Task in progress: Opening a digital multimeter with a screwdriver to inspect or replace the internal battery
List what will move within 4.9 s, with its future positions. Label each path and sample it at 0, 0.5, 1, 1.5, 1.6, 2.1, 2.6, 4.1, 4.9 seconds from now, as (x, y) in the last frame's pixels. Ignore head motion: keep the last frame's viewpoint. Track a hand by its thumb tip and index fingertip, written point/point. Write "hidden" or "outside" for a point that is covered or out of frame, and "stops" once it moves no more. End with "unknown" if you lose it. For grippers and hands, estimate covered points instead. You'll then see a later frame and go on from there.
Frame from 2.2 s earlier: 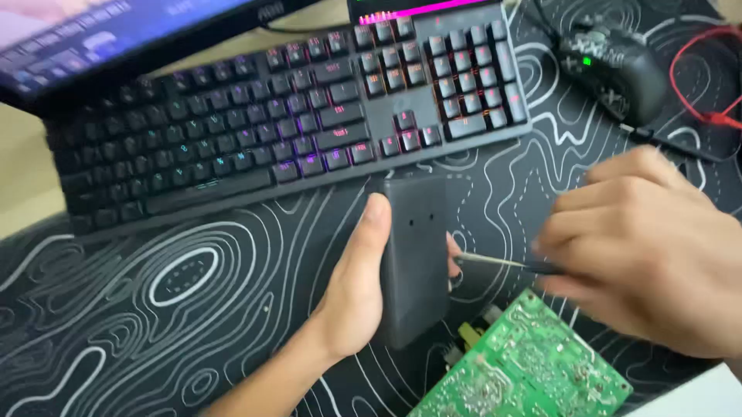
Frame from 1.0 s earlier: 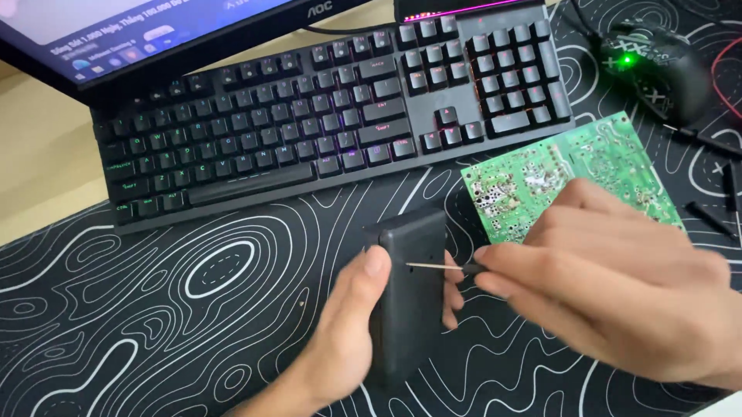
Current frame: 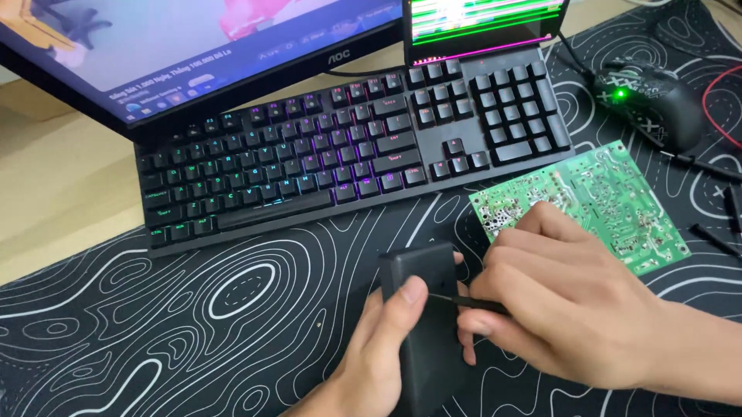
small black screwdriver: (485, 305) (470, 311) (467, 304) (482, 313) (474, 312) (483, 309) (518, 297) (487, 302) (488, 312)
left hand: (413, 284)/(446, 265) (407, 274)/(443, 260) (406, 276)/(443, 272) (412, 281)/(455, 268) (408, 278)/(454, 267) (386, 264)/(475, 282) (367, 246)/(462, 275) (381, 269)/(472, 279) (390, 264)/(481, 310)
right hand: (473, 322)/(487, 307) (456, 312)/(471, 305) (465, 319)/(492, 302) (473, 339)/(501, 331) (463, 311)/(514, 323) (475, 332)/(517, 322) (504, 296)/(536, 302) (486, 318)/(530, 317) (491, 323)/(524, 331)

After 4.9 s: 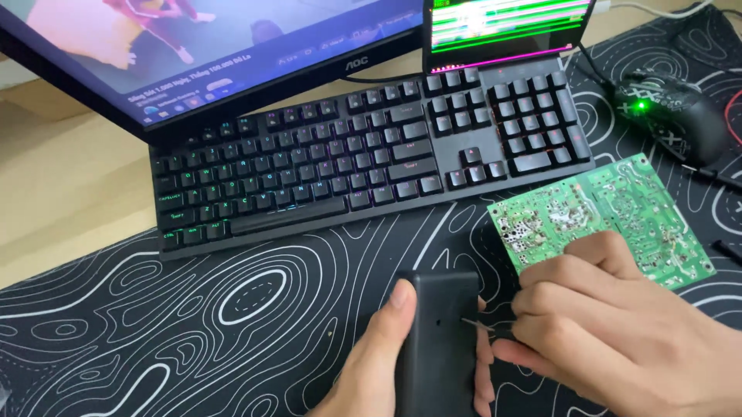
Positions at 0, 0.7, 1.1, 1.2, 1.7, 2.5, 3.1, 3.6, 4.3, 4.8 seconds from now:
black digital multimeter: (436, 352) (434, 352) (431, 345) (431, 350) (433, 333) (425, 317) (429, 327) (424, 339) (430, 346) (426, 349)
black multimeter back cover: (444, 352) (442, 353) (443, 348) (440, 352) (450, 336) (448, 317) (444, 330) (435, 341) (439, 347) (435, 351)
small black screwdriver: (503, 331) (500, 341) (508, 323) (503, 328) (525, 320) (501, 321) (495, 317) (502, 316) (518, 325) (507, 335)
left hand: (403, 278)/(495, 328) (411, 267)/(502, 334) (404, 304)/(476, 296) (401, 277)/(487, 302) (420, 325)/(475, 285) (438, 386)/(442, 252) (427, 318)/(476, 292) (406, 286)/(478, 327) (402, 280)/(479, 302) (399, 278)/(482, 303)
right hand: (507, 343)/(541, 352) (501, 349)/(532, 350) (511, 327)/(542, 337) (506, 343)/(536, 349) (543, 339)/(566, 349) (519, 327)/(558, 356) (500, 331)/(511, 325) (501, 329)/(522, 323) (516, 343)/(571, 348) (511, 343)/(540, 354)

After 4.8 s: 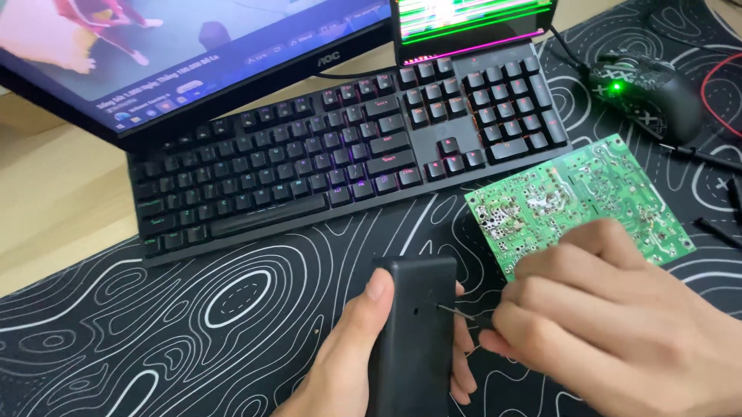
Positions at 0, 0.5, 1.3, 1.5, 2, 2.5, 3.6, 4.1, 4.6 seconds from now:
black digital multimeter: (410, 342) (412, 339) (406, 338) (403, 341) (438, 316) (377, 307) (343, 317) (347, 364) (332, 380)
black multimeter back cover: (419, 343) (419, 341) (413, 339) (409, 343) (459, 323) (453, 290) (396, 287) (416, 317) (416, 317)
small black screwdriver: (485, 323) (483, 332) (476, 304) (534, 328) (509, 307) (515, 290) hidden hidden hidden
red 9V battery: hidden hidden hidden hidden hidden (406, 290) (365, 314) (370, 333) (373, 334)
left hand: (379, 273)/(465, 293) (377, 265)/(470, 291) (372, 256)/(472, 291) (368, 258)/(477, 299) outside/(428, 233) (347, 310)/(408, 256) (314, 279)/(307, 254) (334, 308)/(342, 274) (349, 347)/(342, 276)
right hand: (489, 330)/(517, 340) (505, 337)/(520, 344) (510, 320)/(492, 304) (548, 321)/(551, 347) (440, 409)/(428, 253) (435, 381)/(439, 269) (387, 392)/(364, 267) (381, 364)/(372, 304) (380, 354)/(370, 300)

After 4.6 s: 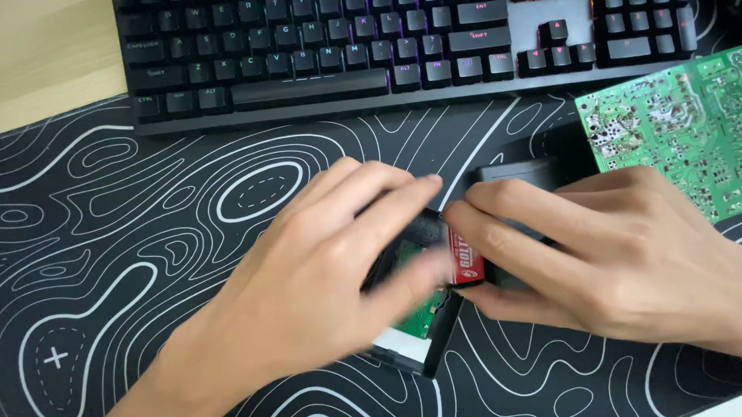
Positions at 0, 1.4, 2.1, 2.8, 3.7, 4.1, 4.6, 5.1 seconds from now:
black digital multimeter: (417, 299) (431, 279) stops
small black screwdriver: hidden (529, 252) (534, 250) (565, 242) (546, 258) (547, 261) (552, 261) (596, 252)
red 9V battery: (465, 253) (488, 223) (488, 223) (510, 204) (508, 214) (512, 212) (515, 217) (535, 229)
left hand: (449, 262)/(434, 178) (437, 214)/(444, 203) (421, 206)/(441, 201) (431, 200)/(446, 165) (458, 212)/(455, 164) (457, 228)/(470, 175) (469, 236)/(477, 173) (487, 242)/(503, 206)
right hand: (464, 277)/(460, 214) (474, 256)/(508, 229) (476, 259)/(505, 229) (498, 243)/(514, 207) (487, 236)/(526, 219) (489, 242)/(539, 231) (489, 246)/(532, 229) (521, 266)/(525, 239)

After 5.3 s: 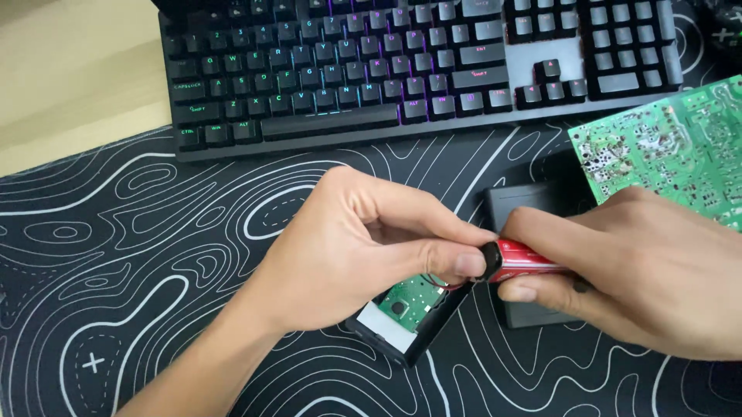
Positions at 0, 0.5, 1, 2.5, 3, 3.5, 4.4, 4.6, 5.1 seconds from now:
black digital multimeter: (417, 290) (417, 290) (420, 293) (375, 259) (352, 263) (350, 270) (358, 258) (347, 252) (372, 250)
red 9V battery: (525, 259) (484, 242) (475, 214) (417, 206) (417, 206) (417, 206) (418, 180) (416, 190) (430, 195)
left hand: (477, 267)/(491, 246) (453, 241)/(465, 223) (484, 352)/(423, 295) (363, 271)/(372, 201) (352, 275)/(367, 213) (347, 277)/(372, 214) (303, 137)/(408, 189) (304, 139)/(409, 196) (319, 148)/(399, 179)
right hand: (512, 295)/(543, 269) (470, 269)/(511, 247) (467, 236)/(479, 198) (448, 303)/(447, 189) (389, 265)/(428, 257) (395, 257)/(423, 256) (386, 256)/(421, 259) (385, 261)/(416, 243) (397, 259)/(419, 275)

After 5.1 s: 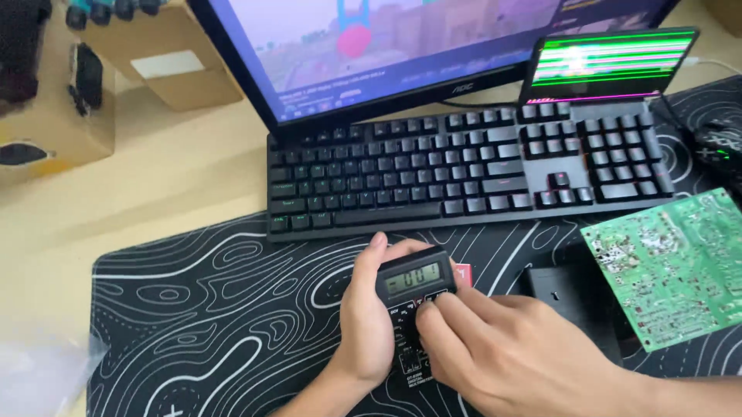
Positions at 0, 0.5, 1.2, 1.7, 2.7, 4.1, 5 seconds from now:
black digital multimeter: (422, 319) (425, 316) (408, 311) (424, 313) (404, 317) (410, 322) (411, 318)
red 9V battery: (463, 276) (462, 276) hidden hidden (458, 294) stops
left hand: (376, 236)/(437, 261) (385, 239)/(442, 264) (400, 230)/(444, 247) (389, 232)/(441, 238) (361, 245)/(431, 269) (361, 246)/(429, 261) (365, 243)/(430, 260)
right hand: (438, 328)/(456, 343) (442, 331)/(450, 334) (453, 307)/(455, 318) (433, 291)/(433, 265) (622, 246)/(596, 204) outside (489, 403)/(469, 362)

